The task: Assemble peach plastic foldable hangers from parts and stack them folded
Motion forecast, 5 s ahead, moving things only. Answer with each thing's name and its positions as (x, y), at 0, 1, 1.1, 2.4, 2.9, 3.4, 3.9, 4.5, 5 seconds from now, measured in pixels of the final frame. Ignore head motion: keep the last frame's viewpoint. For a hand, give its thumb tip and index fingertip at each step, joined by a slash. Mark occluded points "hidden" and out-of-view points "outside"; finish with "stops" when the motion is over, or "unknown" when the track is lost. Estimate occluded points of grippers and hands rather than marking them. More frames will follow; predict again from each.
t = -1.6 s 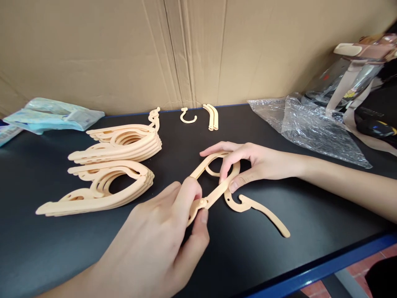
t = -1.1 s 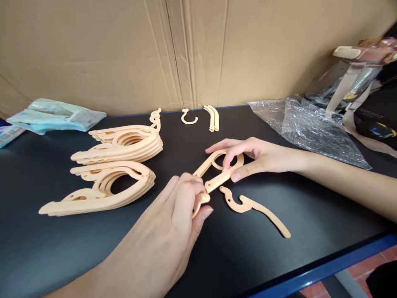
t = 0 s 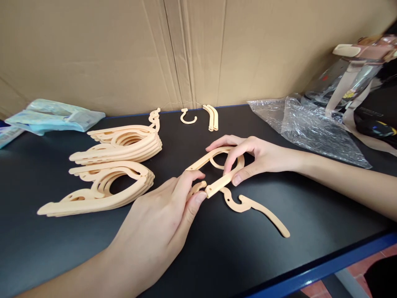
peach foldable hanger with hook: (223, 163) (223, 166) (223, 166) (235, 179) (244, 176) (247, 167) (248, 167) (240, 163) (225, 178)
peach notched hanger end piece: (196, 190) (199, 199) (199, 199) (132, 215) (208, 187) (213, 174) (224, 186) (215, 181) (208, 177)
left hand: (200, 190)/(204, 183) (210, 202)/(197, 205) (210, 199)/(196, 204) (208, 212)/(201, 218) (219, 234)/(232, 227) (200, 209)/(230, 206) (231, 237)/(239, 211) (207, 217)/(240, 207) (203, 185)/(207, 169)
right hand: (233, 186)/(225, 178) (231, 188)/(225, 181) (231, 188)/(224, 180) (226, 175)/(221, 173) (222, 155)/(219, 146) (228, 143)/(222, 135) (227, 136)/(220, 136) (223, 145)/(217, 146) (220, 167)/(209, 162)

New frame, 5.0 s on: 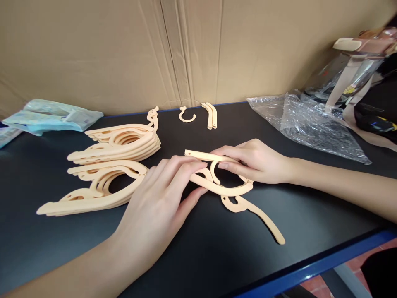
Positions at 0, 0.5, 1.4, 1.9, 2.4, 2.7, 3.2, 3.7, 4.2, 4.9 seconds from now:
peach foldable hanger with hook: (223, 175) (233, 168) (208, 171) (207, 175) (200, 170) (196, 166) (192, 171) (182, 171) (180, 172) (178, 171)
peach notched hanger end piece: (252, 208) (252, 208) (252, 208) (252, 208) (252, 208) (252, 208) (257, 206) (267, 176) (237, 172) (244, 191)
left hand: (201, 183)/(206, 167) (202, 190)/(207, 172) (203, 193)/(212, 177) (216, 202)/(214, 172) (210, 196)/(205, 166) (207, 197)/(215, 176) (201, 189)/(190, 174) (206, 205)/(223, 190) (212, 208)/(216, 211) (212, 202)/(209, 208)
right hand: (219, 165)/(207, 160) (221, 145)/(215, 135) (216, 183)/(203, 168) (216, 178)/(216, 165) (218, 201)/(210, 181) (219, 183)/(222, 175) (239, 214)/(256, 208) (270, 187)/(271, 189) (239, 182)/(250, 186) (242, 201)/(253, 200)

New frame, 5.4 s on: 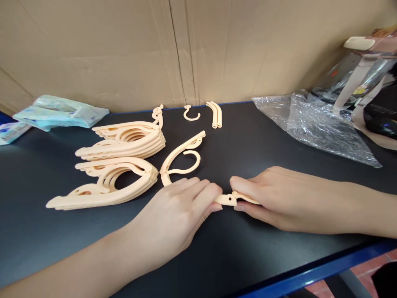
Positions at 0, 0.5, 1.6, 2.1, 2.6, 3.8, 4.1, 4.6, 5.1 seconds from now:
peach notched hanger end piece: (246, 198) (244, 203) (239, 204) (239, 205) (239, 204) (247, 197) (245, 203) (245, 188) (244, 174)
left hand: (220, 201)/(214, 209) (218, 201)/(214, 211) (216, 203)/(209, 221) (217, 202)/(210, 220) (215, 200)/(211, 218) (220, 205)/(219, 209) (223, 206)/(222, 209) (222, 207)/(212, 221) (210, 198)/(227, 197)
right hand: (238, 203)/(252, 207) (239, 202)/(248, 208) (227, 212)/(234, 204) (226, 216)/(232, 203) (224, 216)/(231, 202) (233, 214)/(239, 200) (234, 215)/(236, 204) (232, 210)/(233, 207) (228, 205)/(228, 162)

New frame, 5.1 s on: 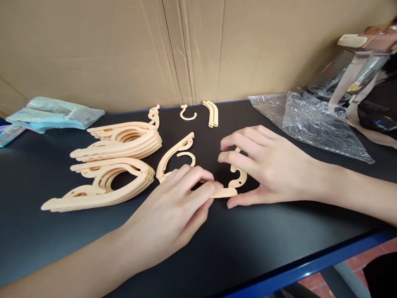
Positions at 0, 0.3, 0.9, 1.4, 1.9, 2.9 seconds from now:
peach foldable hanger with hook: (183, 164) (190, 164) (200, 165) (216, 173) (224, 175) (220, 167)
peach notched hanger end piece: (239, 172) (236, 183) hidden hidden hidden hidden
left hand: (207, 196)/(223, 195) (201, 193)/(224, 194) (194, 176)/(206, 176) (182, 171)/(203, 160) (205, 187)/(213, 171) (215, 214)/(231, 205)
right hand: (224, 203)/(224, 161) (225, 215)/(226, 176) (236, 194)/(221, 190) (236, 154)/(222, 159) (226, 163)/(222, 160) (229, 180)/(222, 160)

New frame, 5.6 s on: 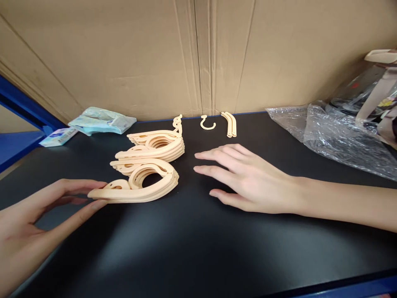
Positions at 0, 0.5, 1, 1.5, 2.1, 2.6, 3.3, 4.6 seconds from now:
pair of peach notched hanger end pieces: (177, 126) (177, 126) (177, 126) (178, 127) (202, 139) (241, 185) (234, 186) (250, 204)
peach hanger hook: (207, 124) (207, 124) (207, 124) (207, 124) (207, 124) (207, 124) (207, 124) (207, 151)
right hand: (212, 188)/(196, 170) (239, 183)/(228, 174) (226, 165)/(218, 156) (193, 125)/(170, 126) (219, 144)/(198, 143) (272, 201)/(237, 193) (251, 196)/(225, 180) (233, 123)/(221, 121)

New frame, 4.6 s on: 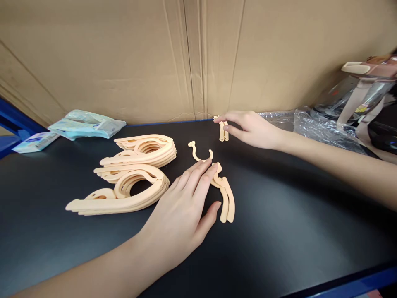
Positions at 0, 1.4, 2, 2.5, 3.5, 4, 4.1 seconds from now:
peach hanger hook: (200, 156) (209, 181) (227, 211) (225, 213) (244, 235) (262, 149) (260, 149)
pair of curved peach hanger arms: (223, 128) (235, 150) (230, 162) (230, 169) stops
left hand: (216, 198)/(219, 167) (218, 205)/(230, 192) (219, 220)/(232, 218) (215, 217)/(216, 228) (225, 204)/(230, 208) (210, 189)/(207, 181) (210, 187)/(205, 185)
right hand: (224, 128)/(214, 126) (249, 168)/(243, 160) (253, 173)/(238, 166) (256, 172)/(236, 170) (265, 224)/(252, 230) (260, 139)/(256, 140) (257, 141)/(252, 139)

